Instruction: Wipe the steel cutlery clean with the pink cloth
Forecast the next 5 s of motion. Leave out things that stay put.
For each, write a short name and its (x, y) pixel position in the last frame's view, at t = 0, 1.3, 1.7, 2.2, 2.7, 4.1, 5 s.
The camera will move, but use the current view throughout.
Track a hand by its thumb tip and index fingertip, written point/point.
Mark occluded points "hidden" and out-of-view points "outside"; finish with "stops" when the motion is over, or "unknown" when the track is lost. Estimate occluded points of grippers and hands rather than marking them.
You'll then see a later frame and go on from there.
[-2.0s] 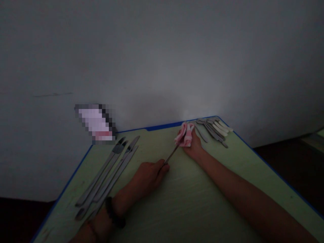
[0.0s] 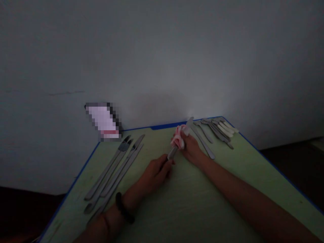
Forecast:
steel table knife: (178, 142) (172, 137) (171, 135) (170, 135) (172, 138) (171, 142) (172, 142)
pink and white cloth: (179, 136) (170, 147) (169, 147) (170, 148) (171, 146) stops
left hand: (174, 164)/(176, 168) (171, 159)/(168, 172) (172, 160)/(167, 175) (174, 162)/(168, 177) (174, 163)/(170, 177) (174, 162)/(171, 175) (166, 153)/(165, 169)
right hand: (183, 129)/(180, 131) (166, 154)/(162, 148) (166, 156)/(161, 146) (167, 158)/(162, 150) (169, 148)/(165, 145) (168, 148)/(164, 146) (169, 148)/(164, 143)

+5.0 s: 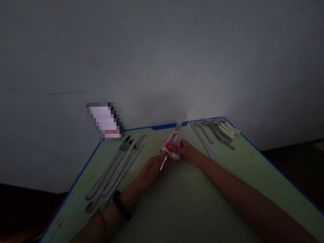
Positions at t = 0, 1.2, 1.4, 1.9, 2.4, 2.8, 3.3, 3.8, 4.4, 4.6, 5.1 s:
steel table knife: (172, 142) (175, 138) (175, 138) (176, 138) (175, 142) (176, 143) (175, 147) (174, 141) (174, 147) (178, 149) (173, 148)
pink and white cloth: (172, 145) (177, 140) (174, 143) (177, 140) (179, 138) (178, 138) (178, 139) (174, 141) (180, 138) (187, 135) (179, 139)
left hand: (166, 153)/(165, 170) (168, 154)/(171, 163) (168, 154)/(170, 163) (169, 156)/(170, 165) (170, 157)/(172, 165) (169, 155)/(172, 167) (171, 156)/(174, 165) (171, 155)/(171, 165) (171, 158)/(169, 169) (171, 162)/(167, 176) (169, 158)/(168, 171)
right hand: (169, 148)/(164, 143) (176, 136)/(172, 137) (173, 140)/(169, 140) (176, 136)/(172, 137) (179, 132)/(174, 134) (179, 135)/(177, 132) (182, 134)/(178, 132) (176, 137)/(172, 136) (183, 130)/(177, 132) (192, 126)/(186, 128) (181, 132)/(175, 137)

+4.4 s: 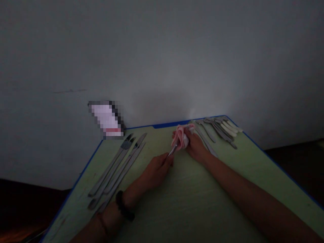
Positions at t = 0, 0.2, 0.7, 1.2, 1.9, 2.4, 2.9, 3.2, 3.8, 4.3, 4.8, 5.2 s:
steel table knife: (176, 146) (180, 148) (175, 147) (177, 148) (179, 146) (184, 137) (182, 133) (180, 132) (180, 132) (180, 145) (175, 143) (172, 148)
pink and white cloth: (182, 136) (189, 134) (180, 138) (185, 137) (186, 139) (180, 143) (177, 145) (175, 147) (175, 148) (178, 144) (172, 143) (174, 135)
left hand: (173, 156)/(171, 168) (173, 160)/(169, 174) (171, 156)/(170, 170) (170, 161)/(176, 155) (172, 157)/(177, 147) (178, 165)/(174, 153) (176, 161)/(173, 167) (175, 160)/(171, 170) (173, 160)/(173, 163) (174, 169)/(172, 171) (173, 159)/(171, 162) (172, 161)/(169, 165)
right hand: (185, 128)/(179, 131) (194, 124)/(188, 127) (183, 131)/(176, 136) (190, 126)/(186, 131) (191, 125)/(186, 134) (181, 132)/(175, 143) (178, 136)/(172, 147) (169, 148)/(168, 150) (169, 146)/(168, 151) (178, 134)/(172, 143) (171, 134)/(169, 143) (173, 126)/(172, 134)

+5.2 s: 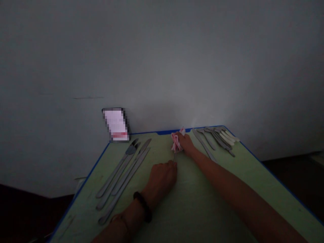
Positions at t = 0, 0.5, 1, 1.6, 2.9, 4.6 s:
steel table knife: (175, 154) (175, 153) (174, 154) (174, 153) (174, 149) (173, 145)
pink and white cloth: (177, 141) (175, 139) (173, 137) (173, 137) (173, 137) (176, 134)
left hand: (175, 165)/(173, 170) (176, 167)/(173, 171) (175, 166)/(171, 172) (177, 161)/(171, 168) (175, 163)/(172, 169) (172, 154)/(173, 154)

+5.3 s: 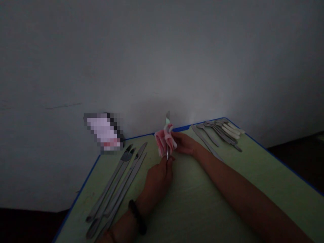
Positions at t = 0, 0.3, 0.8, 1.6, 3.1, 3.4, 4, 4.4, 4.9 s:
steel table knife: (168, 141) (170, 149) (174, 150) (171, 151) (174, 145) (172, 143) (173, 148) (179, 145) (180, 137)
pink and white cloth: (165, 141) (170, 134) (178, 129) (172, 132) (172, 134) (170, 138) (171, 145) (176, 150) (173, 149)
left hand: (171, 161)/(172, 161) (171, 161)/(173, 163) (174, 164)/(177, 161) (173, 160)/(177, 166) (180, 169)/(183, 166) (180, 169)/(179, 181) (180, 168)/(179, 180) (179, 166)/(177, 181) (173, 161)/(176, 174)
right hand: (170, 132)/(167, 135) (170, 129)/(167, 130) (179, 123)/(175, 124) (173, 126)/(168, 127) (173, 126)/(167, 129) (169, 131)/(164, 135) (171, 136)/(165, 143) (176, 147)/(169, 148) (172, 152)/(167, 145)

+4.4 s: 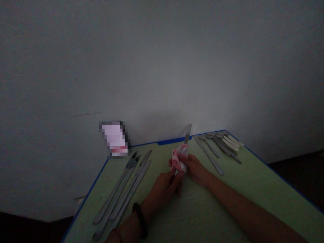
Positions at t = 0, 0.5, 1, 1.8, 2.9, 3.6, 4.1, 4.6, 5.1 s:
steel table knife: (182, 154) (184, 147) (183, 146) (183, 146) (181, 145) (177, 150) (181, 149) (182, 149) (183, 150)
left hand: (183, 174)/(180, 189) (177, 170)/(179, 182) (179, 169)/(178, 184) (178, 170)/(178, 183) (178, 171)/(178, 186) (179, 176)/(178, 192) (184, 175)/(180, 189) (184, 175)/(179, 186) (182, 174)/(175, 187)
right hand: (180, 156)/(174, 157) (176, 160)/(172, 154) (176, 158)/(170, 156) (177, 159)/(171, 159) (176, 160)/(175, 167) (175, 160)/(176, 169) (180, 154)/(174, 164) (178, 158)/(173, 162) (180, 155)/(174, 162)

